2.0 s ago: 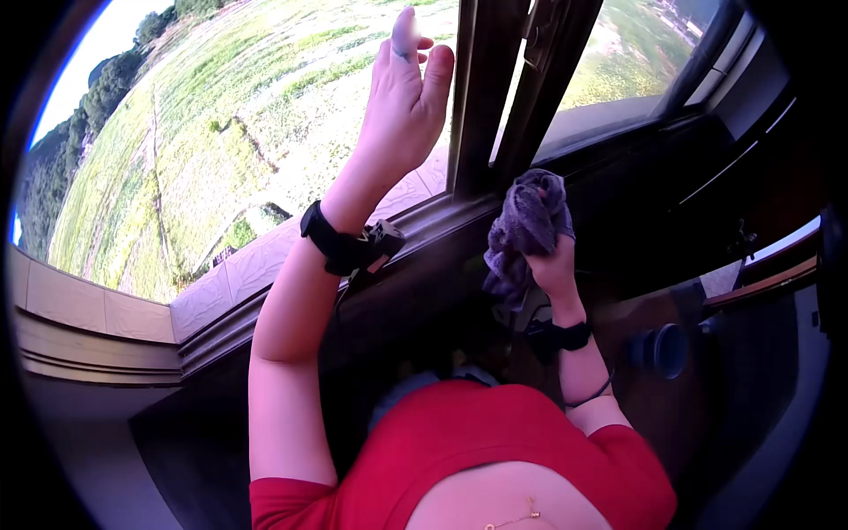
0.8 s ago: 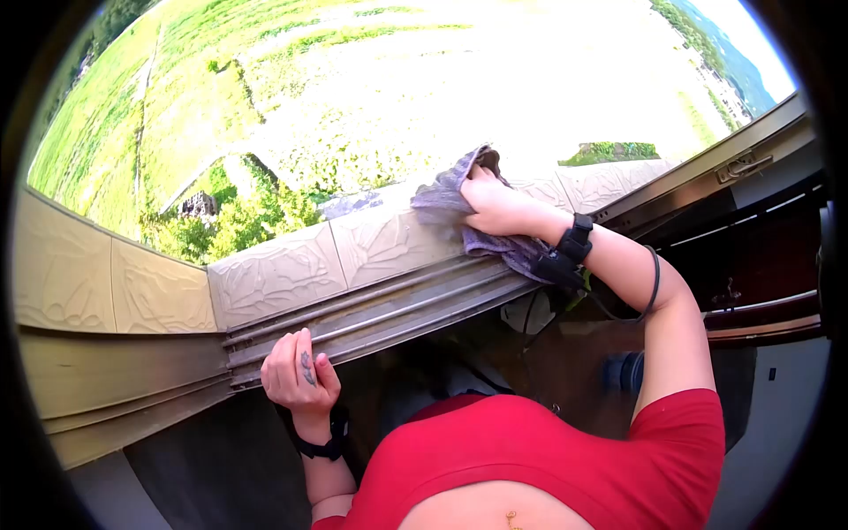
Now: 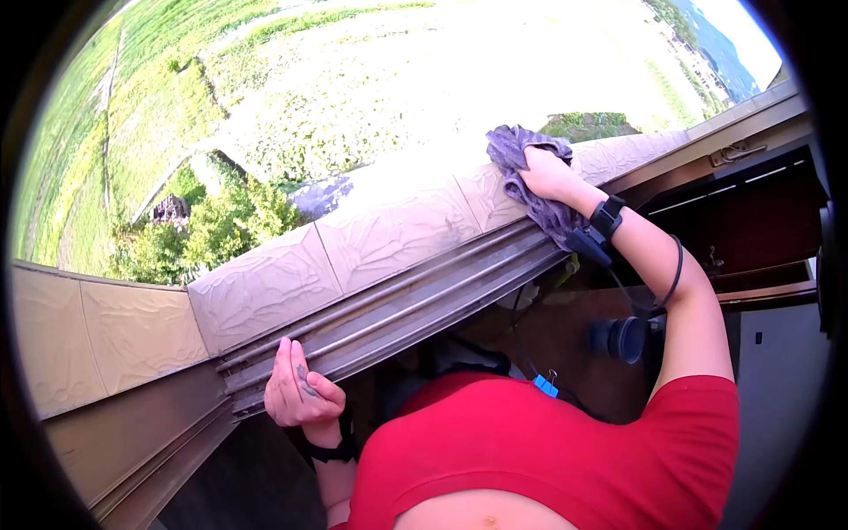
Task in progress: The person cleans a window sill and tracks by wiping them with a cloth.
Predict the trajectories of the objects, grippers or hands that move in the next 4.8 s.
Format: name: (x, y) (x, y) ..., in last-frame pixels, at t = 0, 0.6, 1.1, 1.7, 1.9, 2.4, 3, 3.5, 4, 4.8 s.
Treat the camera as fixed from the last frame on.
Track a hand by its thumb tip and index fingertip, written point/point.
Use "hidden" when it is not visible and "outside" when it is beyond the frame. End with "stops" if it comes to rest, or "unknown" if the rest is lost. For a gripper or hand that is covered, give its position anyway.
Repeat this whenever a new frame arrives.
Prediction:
purple striped cloth: (525, 175) (406, 211) (405, 200) (393, 189) (403, 217) (222, 289) (245, 304) (228, 253) (259, 293) (572, 182)
left hand: (305, 372)/(289, 340) (301, 377)/(289, 353) (303, 372)/(294, 349) (298, 374)/(293, 354) (301, 375)/(297, 357) (306, 372)/(301, 358) (308, 373)/(302, 363) (313, 372)/(305, 367) (311, 396)/(300, 371) (308, 429)/(296, 401)
right hand: (517, 170)/(524, 162) (441, 226)/(392, 220) (408, 208)/(402, 193) (385, 212)/(388, 173) (423, 232)/(383, 209) (243, 287)/(227, 277) (271, 299)/(260, 296) (212, 243)/(204, 234) (298, 293)/(285, 292) (594, 179)/(584, 144)

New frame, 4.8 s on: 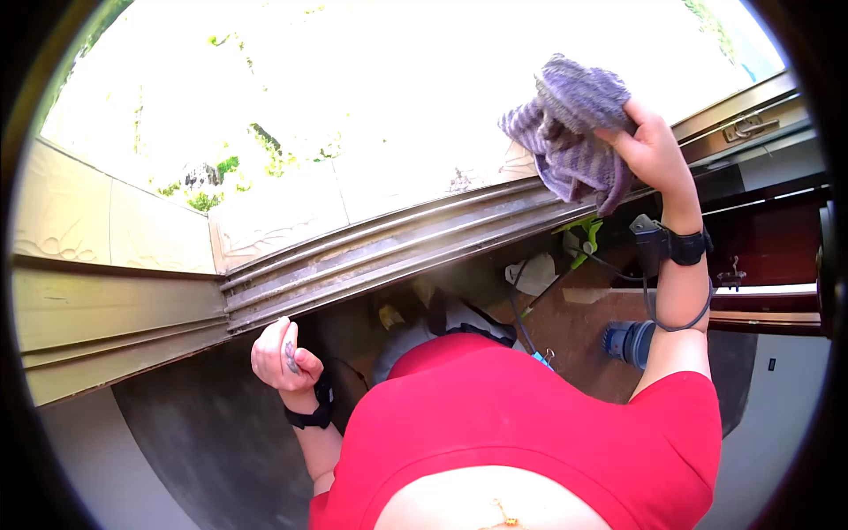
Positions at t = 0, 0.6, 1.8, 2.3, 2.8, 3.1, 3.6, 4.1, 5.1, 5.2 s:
purple striped cloth: (572, 130) (451, 170) (603, 75) (573, 119) (574, 175) (559, 175) (444, 198) (571, 197) (479, 217) (477, 222)
left hand: (292, 346)/(288, 321) (314, 292)/(310, 280) (310, 291)/(308, 291) (311, 290)/(310, 288) (308, 289)/(306, 290) (315, 289)/(311, 288) (311, 315)/(301, 276) (435, 216)/(411, 156) (346, 259)/(331, 238) (345, 259)/(328, 243)
right hand: (594, 127)/(585, 96) (459, 184)/(438, 174) (611, 75)/(602, 52) (581, 118)/(579, 103) (586, 197)/(592, 185) (555, 209)/(567, 199) (394, 268)/(389, 254) (634, 186)/(607, 137) (581, 155)/(572, 133) (556, 189)/(548, 161)

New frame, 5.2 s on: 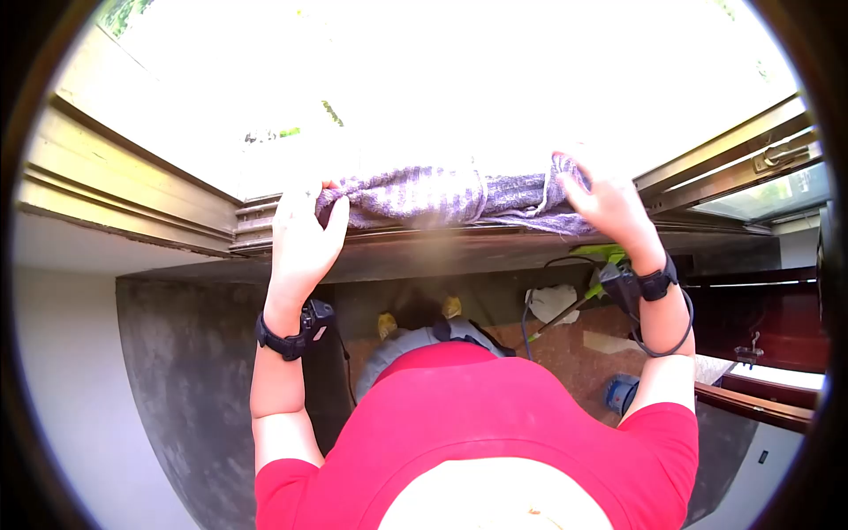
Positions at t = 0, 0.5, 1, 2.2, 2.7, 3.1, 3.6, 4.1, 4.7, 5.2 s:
purple striped cloth: (470, 196) (467, 192) (402, 164) (417, 215) (378, 217) (345, 216) (355, 210) (417, 209) (384, 210) (399, 207)
left hand: (341, 202)/(331, 186) (402, 172)/(398, 158) (234, 138)/(242, 121) (354, 253)/(334, 201) (331, 245)/(292, 210) (290, 229)/(240, 223) (283, 204)/(249, 231) (360, 204)/(336, 219) (285, 218)/(246, 230) (302, 203)/(274, 224)
right hand: (561, 183)/(557, 156) (504, 218)/(488, 189) (526, 169)/(510, 139) (471, 239)/(460, 192) (442, 258)/(417, 200) (399, 263)/(372, 207) (412, 252)/(382, 213) (489, 225)/(458, 198) (468, 206)/(437, 191) (485, 214)/(452, 190)

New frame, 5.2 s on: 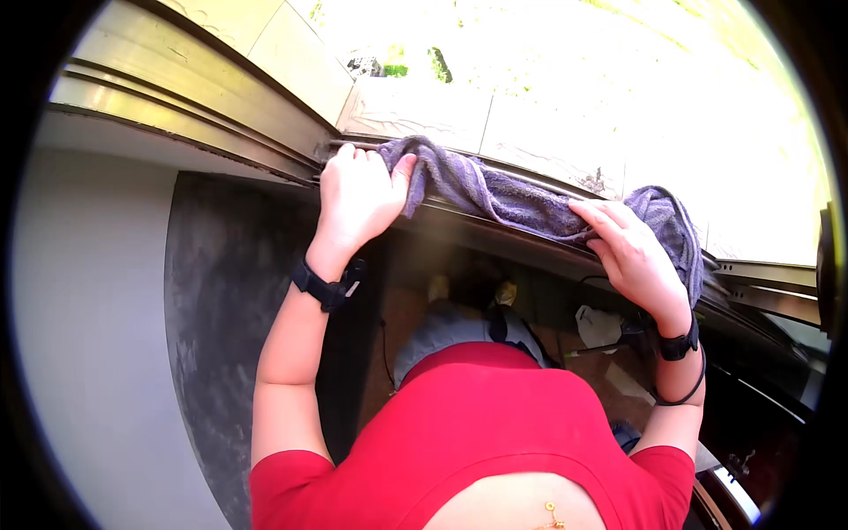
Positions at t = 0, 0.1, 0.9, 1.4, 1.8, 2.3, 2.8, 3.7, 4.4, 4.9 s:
purple striped cloth: (517, 201) (539, 210) (527, 203) (546, 200) (534, 205) (661, 232) (545, 203) (563, 203) (473, 182) (544, 199)
left hand: (411, 158)/(373, 169) (454, 170)/(416, 181) (410, 166)/(380, 160) (477, 191)/(445, 173) (406, 163)/(372, 151) (631, 265)/(598, 242) (484, 192)/(452, 173) (493, 198)/(477, 180) (362, 152)/(345, 164) (453, 180)/(429, 184)
right hand: (597, 243)/(577, 207) (613, 253)/(594, 217) (588, 217)/(562, 187) (589, 213)/(567, 185) (579, 234)/(562, 204) (681, 268)/(676, 245) (566, 218)/(558, 203) (564, 255)/(575, 198) (504, 224)/(489, 186) (567, 254)/(561, 205)

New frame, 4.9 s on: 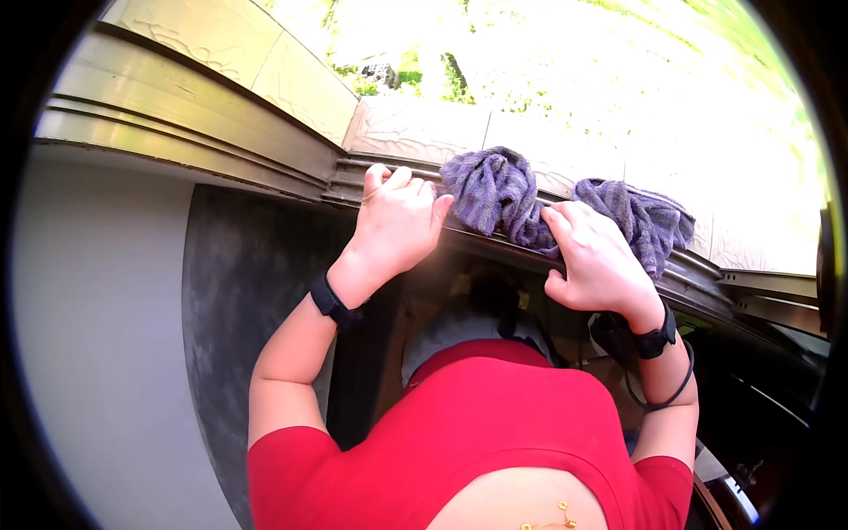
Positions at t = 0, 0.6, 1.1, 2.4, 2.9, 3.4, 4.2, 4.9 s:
purple striped cloth: (537, 215) (570, 208) (681, 248) (663, 244) (650, 235) (650, 236) (652, 242) (647, 236)
left hand: (449, 199)/(427, 202) (438, 202)/(429, 208) (649, 280)/(630, 273) (611, 277)/(641, 252) (570, 278)/(609, 246) (589, 289)/(630, 261) (573, 277)/(623, 248) (584, 271)/(622, 245)
right hand: (559, 268)/(553, 220) (549, 265)/(574, 240) (681, 278)/(692, 273) (655, 273)/(662, 281) (667, 280)/(677, 283) (685, 288)/(697, 289) (745, 287)/(749, 296) (746, 274)/(745, 269)

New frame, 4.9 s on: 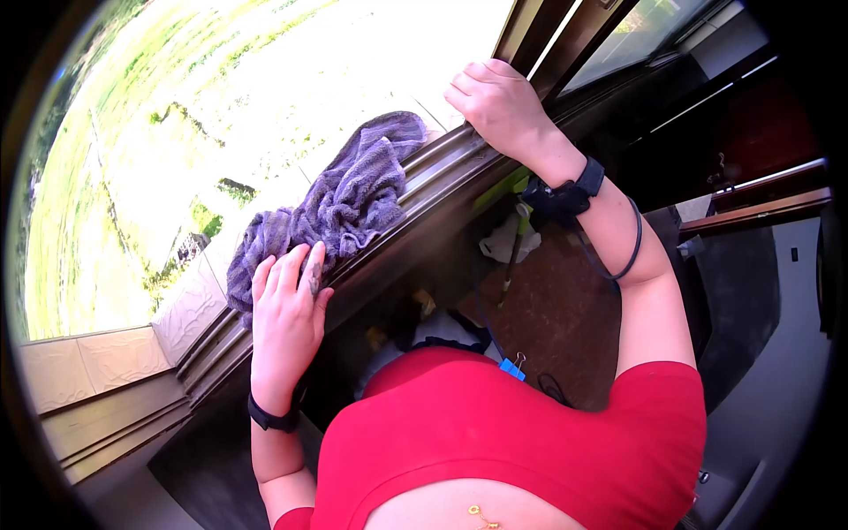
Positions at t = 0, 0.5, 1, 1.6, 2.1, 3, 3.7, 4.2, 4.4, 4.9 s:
purple striped cloth: (334, 209) (336, 214) (369, 207) (381, 204) (381, 202) (381, 211) (351, 218) (380, 204) stops
left hand: (322, 291)/(318, 244) (302, 279)/(308, 262) (318, 281)/(333, 257) (362, 268)/(379, 243) (361, 276)/(380, 248) (365, 276)/(382, 250) (357, 280)/(372, 255) (371, 282)/(392, 248) (374, 284)/(394, 249) (367, 289)/(393, 253)
right hand: (463, 101)/(458, 101) (383, 171)/(373, 155) (516, 167)/(502, 160) (513, 146)/(508, 142) (526, 155)/(505, 140) (511, 142)/(499, 136) (469, 171)/(452, 166) (520, 128)/(522, 129) (518, 138)/(517, 133) (527, 158)/(529, 156)

